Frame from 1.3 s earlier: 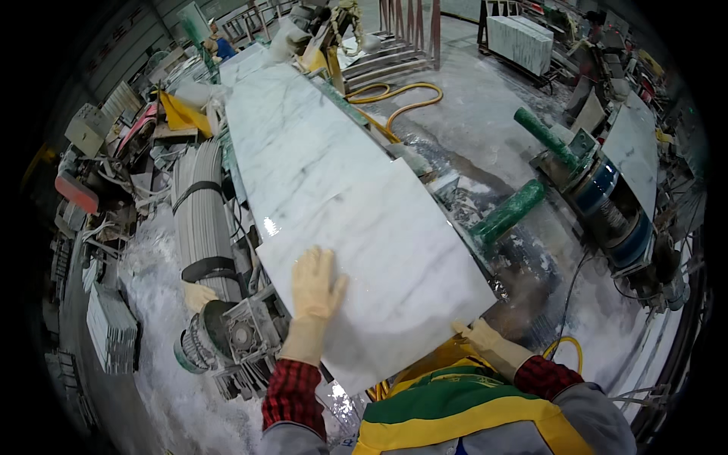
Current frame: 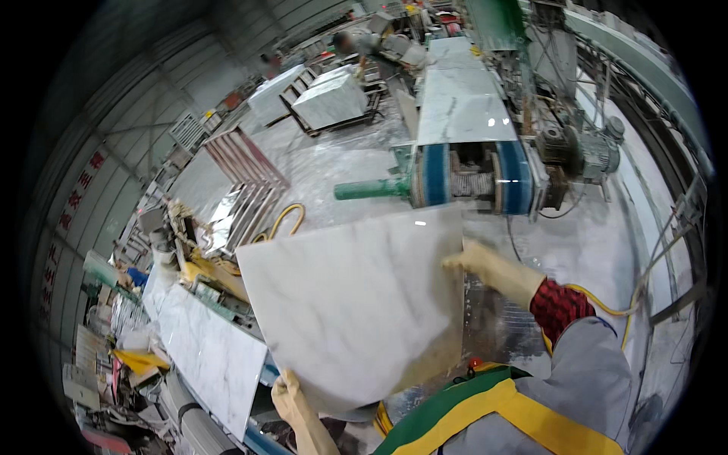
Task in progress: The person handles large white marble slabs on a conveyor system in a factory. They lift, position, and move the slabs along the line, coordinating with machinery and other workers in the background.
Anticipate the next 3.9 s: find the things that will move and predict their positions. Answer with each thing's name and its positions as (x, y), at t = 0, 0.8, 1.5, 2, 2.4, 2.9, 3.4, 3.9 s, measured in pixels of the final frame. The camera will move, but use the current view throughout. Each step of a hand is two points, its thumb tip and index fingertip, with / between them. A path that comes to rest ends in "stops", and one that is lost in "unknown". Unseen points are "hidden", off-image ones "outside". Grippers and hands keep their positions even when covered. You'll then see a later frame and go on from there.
white marble slab: (358, 305) (472, 224) (473, 199) (471, 191) (470, 192) (472, 193) (471, 187) (473, 181)
left hand: (287, 370)/(296, 378) (404, 232)/(404, 243) (409, 211)/(409, 224) (411, 196)/(411, 209) (411, 197)/(411, 209) (411, 199)/(407, 211) (427, 190)/(416, 177) (454, 167)/(449, 152)
right hand: (443, 265)/(441, 251) (526, 198)/(541, 200) (533, 225)/(529, 229) (533, 219)/(531, 226) (532, 218)/(530, 221) (531, 215)/(529, 220) (533, 213)/(541, 224) (512, 199)/(519, 179)

